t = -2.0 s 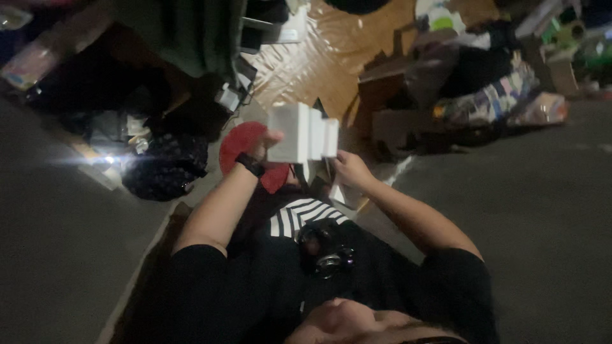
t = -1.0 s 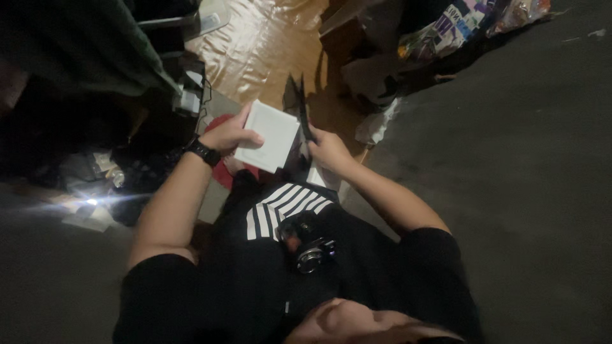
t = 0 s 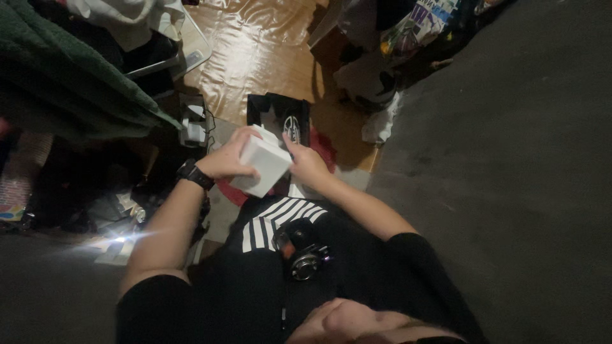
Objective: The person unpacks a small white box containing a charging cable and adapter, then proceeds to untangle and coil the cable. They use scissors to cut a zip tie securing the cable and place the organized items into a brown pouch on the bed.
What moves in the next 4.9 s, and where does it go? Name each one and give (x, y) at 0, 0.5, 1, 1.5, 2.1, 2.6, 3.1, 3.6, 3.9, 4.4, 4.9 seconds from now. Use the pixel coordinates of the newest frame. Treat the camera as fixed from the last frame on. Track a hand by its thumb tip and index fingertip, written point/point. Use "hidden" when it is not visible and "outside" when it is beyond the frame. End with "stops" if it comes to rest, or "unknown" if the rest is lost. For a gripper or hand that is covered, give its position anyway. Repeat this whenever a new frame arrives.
stack of white boxes: (264, 161) (261, 172) (281, 172) (283, 173) (275, 178) (288, 160) (278, 160) (268, 144) (281, 137) hidden hidden
black paper shopping bag: (281, 122) (264, 140) (274, 158) (271, 160) (270, 161) (279, 149) (280, 149) (260, 135) (273, 129) (299, 141) (321, 154)
small white charger box: (300, 191) (312, 200) (322, 206) (320, 203) (319, 207) (320, 205) (317, 207) (322, 201) (323, 201) (330, 208) (385, 168)
left hand: (255, 174)/(258, 136) (258, 176)/(265, 152) (285, 169)/(290, 166) (286, 170)/(290, 163) (275, 181)/(275, 154) (282, 178)/(283, 148) (301, 200)/(293, 186) (304, 172)/(296, 168) (321, 165)/(310, 161) (326, 195)/(327, 193) (325, 225)/(321, 217)
right hand: (287, 160)/(284, 131) (290, 171)/(282, 148) (303, 173)/(299, 154) (307, 171)/(302, 153) (306, 175)/(303, 154) (310, 172)/(311, 149) (305, 174)/(305, 149) (304, 165)/(304, 162) (309, 168)/(305, 173) (320, 171)/(312, 174) (352, 140)/(354, 113)

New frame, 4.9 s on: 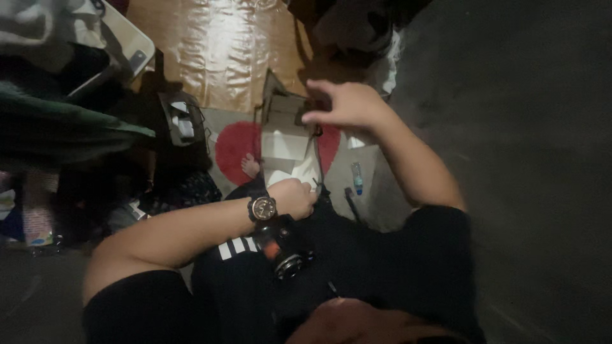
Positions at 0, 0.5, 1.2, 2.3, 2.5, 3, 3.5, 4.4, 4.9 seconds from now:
black paper shopping bag: (290, 136) (291, 149) (273, 145) (276, 141) (275, 135) (273, 135) (271, 149) (262, 151) (267, 147)
small white charger box: (358, 140) (354, 155) (345, 147) (348, 139) (348, 135) (349, 145) (333, 194) (327, 196) (338, 199)
left hand: (307, 211)/(302, 203) (298, 151)/(285, 148) (303, 150)/(302, 139) (281, 139)/(278, 128) (292, 119)/(294, 110) (278, 126)/(278, 126) (259, 144)/(258, 145) (260, 151)/(259, 153) (270, 140)/(269, 142)
right hand: (312, 116)/(313, 83) (324, 127)/(307, 94) (309, 119)/(297, 94) (309, 115)/(299, 92) (309, 116)/(300, 96) (319, 118)/(314, 97) (316, 164)/(311, 154) (312, 162)/(308, 144) (322, 162)/(316, 146)

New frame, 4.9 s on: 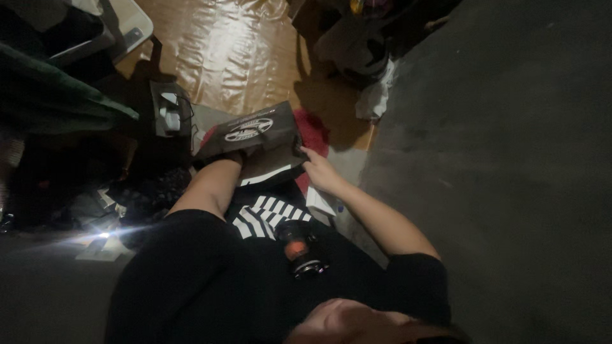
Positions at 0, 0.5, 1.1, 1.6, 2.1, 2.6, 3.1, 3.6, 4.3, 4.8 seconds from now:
black paper shopping bag: (253, 143) (271, 146) (277, 149) (280, 147) (282, 147) (280, 147) (267, 147) (272, 147) (293, 142) (305, 135)
small white charger box: (319, 204) (329, 205) (330, 214) (333, 208) (331, 211) (326, 212) (318, 207) (327, 204) (333, 199) (337, 189)
left hand: (258, 138)/(257, 140) (270, 138)/(269, 140) (283, 131)/(281, 133) (284, 129)/(283, 131) (289, 136)/(287, 139) (290, 142)/(288, 144) (286, 137)/(283, 138) (289, 138)/(285, 138) (312, 152)/(308, 152) (307, 117)/(308, 98)
right hand: (307, 164)/(303, 148) (315, 168)/(315, 162) (322, 177)/(321, 161) (325, 172)/(324, 159) (320, 172)/(324, 158) (321, 173)/(325, 158) (311, 177)/(310, 164) (316, 174)/(313, 165) (329, 165)/(324, 161) (330, 153)/(329, 149)

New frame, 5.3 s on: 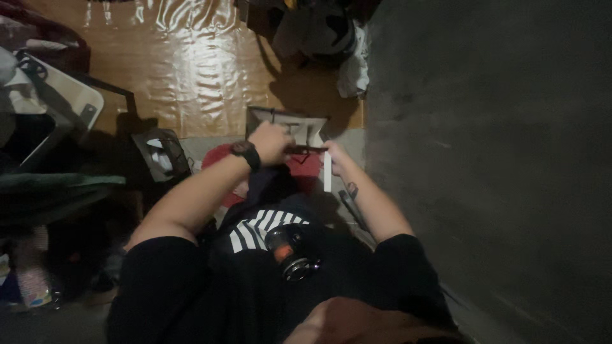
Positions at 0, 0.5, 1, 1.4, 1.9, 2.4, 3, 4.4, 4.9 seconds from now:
black paper shopping bag: (287, 131) (273, 98) (283, 43) (167, 37) (107, 45) (112, 100) (125, 221) (36, 342) (40, 336)
small white charger box: (329, 172) (316, 137) (329, 88) (256, 40) (220, 20) (190, 28) (170, 94) (193, 149) (174, 166)
left hand: (286, 155)/(287, 147) (299, 122)/(295, 116) (281, 40)/(278, 23) outside outside (95, 18)/(78, 14) (85, 203)/(71, 213) outside outside/(13, 343)
right hand: (320, 145)/(315, 149) (311, 111)/(301, 116) (302, 55)/(298, 35) (226, 0)/outside outside (124, 14)/(112, 16) (115, 122)/(114, 129) (159, 156)/(165, 157) (130, 161)/(149, 169)

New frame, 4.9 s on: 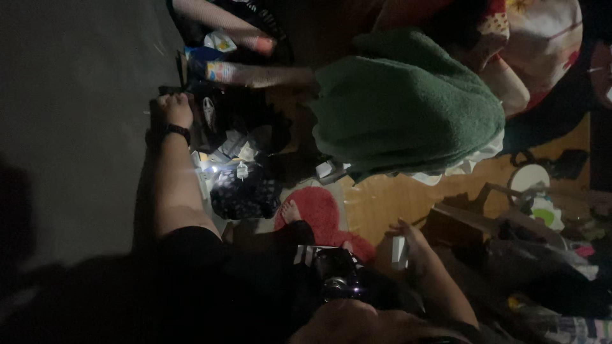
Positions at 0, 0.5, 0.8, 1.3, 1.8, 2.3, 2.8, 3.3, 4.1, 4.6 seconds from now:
small white charger box: (399, 252) (396, 252) (395, 228) (458, 215) (570, 284) outside outside outside outside outside
left hand: (185, 89)/(178, 90) (201, 120)/(179, 108) (240, 121)/(235, 119) (455, 223)/(462, 194) (579, 286)/(602, 268) outside outside outside outside outside
right hand: (393, 211)/(383, 220) (396, 214)/(383, 223) (411, 197)/(393, 201) (486, 224)/(477, 214) (564, 297)/(564, 290) (609, 263)/(609, 259) outside outside outside outside

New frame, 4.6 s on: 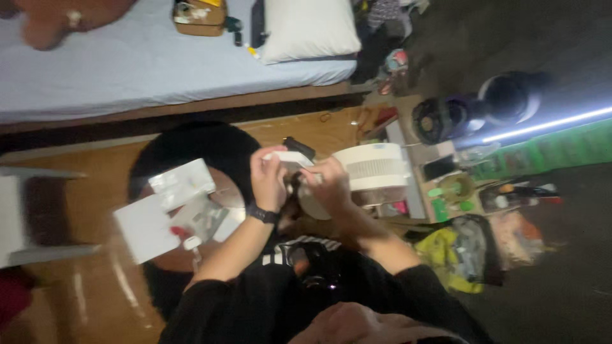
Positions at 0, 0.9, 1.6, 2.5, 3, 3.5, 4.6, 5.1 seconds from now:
small white charger box: (290, 161) (331, 44) outside (303, 38) (270, 69) (206, 94) (176, 36) (186, 37)
white charging cable in cardboard tray: hidden hidden (344, 13) (337, 56) (306, 96) (241, 115) (203, 33) (202, 32)
small white paper leaflet: hidden hidden hidden (336, 78) (287, 128) (192, 137) (171, 31) hidden
left hand: (275, 158)/(273, 151) (325, 34)/(330, 27) outside (323, 23)/(330, 55) (292, 65)/(300, 97) (230, 89)/(242, 116) (190, 28)/(205, 39) (184, 42)/(200, 32)
right hand: (303, 171)/(307, 170) (334, 54)/(339, 47) (344, 19)/(350, 22) (341, 78)/(338, 74) (283, 132)/(295, 135) (180, 143)/(198, 142) (164, 26)/(176, 31) (186, 37)/(192, 43)

